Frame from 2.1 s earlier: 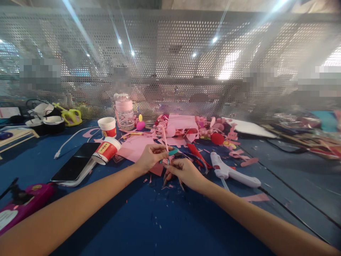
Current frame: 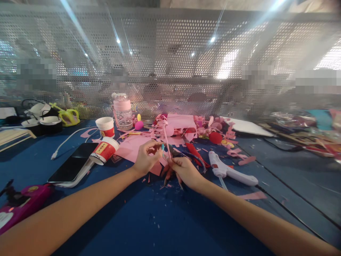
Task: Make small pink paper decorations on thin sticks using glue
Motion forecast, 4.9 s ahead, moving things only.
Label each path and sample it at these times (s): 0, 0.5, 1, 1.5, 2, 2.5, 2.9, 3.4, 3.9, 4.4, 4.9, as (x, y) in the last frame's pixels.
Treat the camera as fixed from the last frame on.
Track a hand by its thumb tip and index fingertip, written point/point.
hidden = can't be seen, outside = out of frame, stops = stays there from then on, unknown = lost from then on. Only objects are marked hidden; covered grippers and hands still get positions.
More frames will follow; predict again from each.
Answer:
right hand: (164, 158)/(162, 172) (164, 158)/(163, 172) (164, 157)/(163, 173) (164, 156)/(161, 173) (163, 158)/(163, 176) (163, 158)/(164, 176) (166, 157)/(165, 175) (167, 155)/(172, 159) (168, 152)/(173, 160) (168, 154)/(171, 162) (168, 154)/(171, 162)

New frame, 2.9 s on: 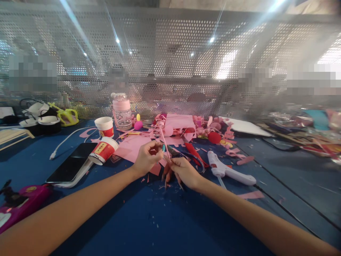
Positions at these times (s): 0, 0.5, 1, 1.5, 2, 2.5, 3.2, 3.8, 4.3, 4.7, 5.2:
small teal-tipped glue applicator: (163, 148) (164, 149) (164, 148) (164, 149) (164, 149) (166, 153) (157, 141) (162, 148) (165, 149) (163, 150) (161, 147)
left hand: (164, 151)/(165, 149) (163, 151)/(165, 149) (163, 152)/(166, 148) (162, 152)/(166, 149) (163, 152)/(166, 149) (165, 157)/(165, 152) (156, 142)/(155, 151) (164, 148)/(168, 149) (165, 149)/(168, 150) (164, 149)/(168, 149) (161, 147)/(164, 148)
right hand: (165, 156)/(164, 175) (166, 154)/(171, 159) (167, 152)/(172, 160) (167, 154)/(170, 162) (167, 154)/(170, 162) (167, 156)/(169, 164) (167, 154)/(170, 163) (164, 157)/(174, 163) (164, 157)/(171, 163) (164, 156)/(171, 163) (166, 156)/(165, 166)

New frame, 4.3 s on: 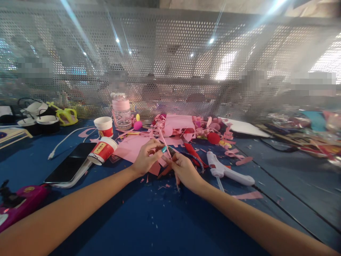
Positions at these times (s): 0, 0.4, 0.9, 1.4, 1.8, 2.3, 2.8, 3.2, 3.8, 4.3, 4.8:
thin stick wrapped in pink paper: (167, 147) (167, 147) (166, 147) (166, 148) (166, 147) (167, 147) (167, 147) (167, 147) (166, 147) (171, 142) (171, 142)
small teal-tipped glue applicator: (164, 149) (163, 150) (161, 147) (160, 146) (161, 149) (163, 148) (163, 148) (163, 149) (165, 151) (160, 145) (161, 143)
left hand: (165, 150)/(167, 150) (164, 150)/(167, 150) (161, 148)/(164, 148) (160, 147)/(162, 147) (162, 149)/(165, 147) (163, 150)/(166, 145) (163, 150)/(165, 146) (162, 152)/(165, 148) (163, 154)/(166, 150) (160, 147)/(163, 145) (161, 144)/(160, 143)
right hand: (163, 157)/(170, 163) (164, 156)/(171, 164) (165, 156)/(165, 166) (174, 153)/(167, 160) (167, 154)/(166, 166) (168, 154)/(168, 165) (166, 154)/(166, 165) (166, 154)/(165, 165) (168, 154)/(166, 164) (170, 151)/(169, 162) (170, 151)/(167, 162)

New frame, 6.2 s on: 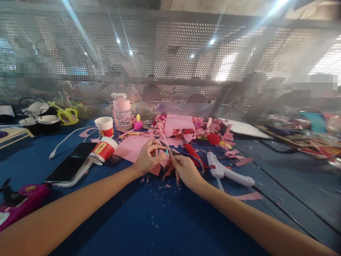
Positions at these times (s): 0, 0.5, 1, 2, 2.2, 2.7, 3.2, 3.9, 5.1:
small teal-tipped glue applicator: (167, 151) (167, 153) (162, 146) (168, 152) (168, 152) (167, 152) (166, 152) (164, 151) (167, 153)

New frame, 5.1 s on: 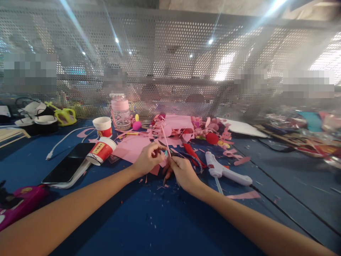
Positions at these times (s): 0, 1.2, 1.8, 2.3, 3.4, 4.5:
thin stick wrapped in pink paper: (167, 146) (168, 146) (165, 148) (168, 145) (165, 145) (160, 149)
small teal-tipped glue applicator: (166, 153) (167, 153) (166, 153) (160, 144) (170, 154) (161, 148)
left hand: (164, 154)/(167, 151) (165, 157)/(168, 153) (163, 157)/(164, 153) (160, 145)/(157, 150) (167, 154)/(162, 154) (160, 152)/(160, 156)
right hand: (168, 156)/(166, 170) (169, 162)/(169, 171) (170, 162)/(167, 171) (168, 156)/(167, 171) (165, 160)/(168, 176) (165, 163)/(169, 177)

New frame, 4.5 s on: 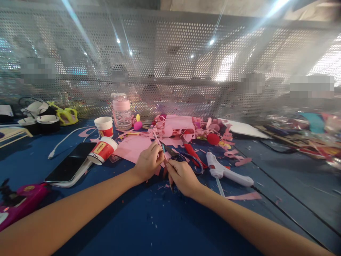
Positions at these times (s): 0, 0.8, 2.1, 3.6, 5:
small teal-tipped glue applicator: (163, 148) (153, 139) (160, 136) (165, 146) (160, 141)
left hand: (161, 152)/(161, 156) (152, 142)/(153, 148) (160, 137)/(156, 146) (162, 150)/(161, 153) (158, 144)/(158, 152)

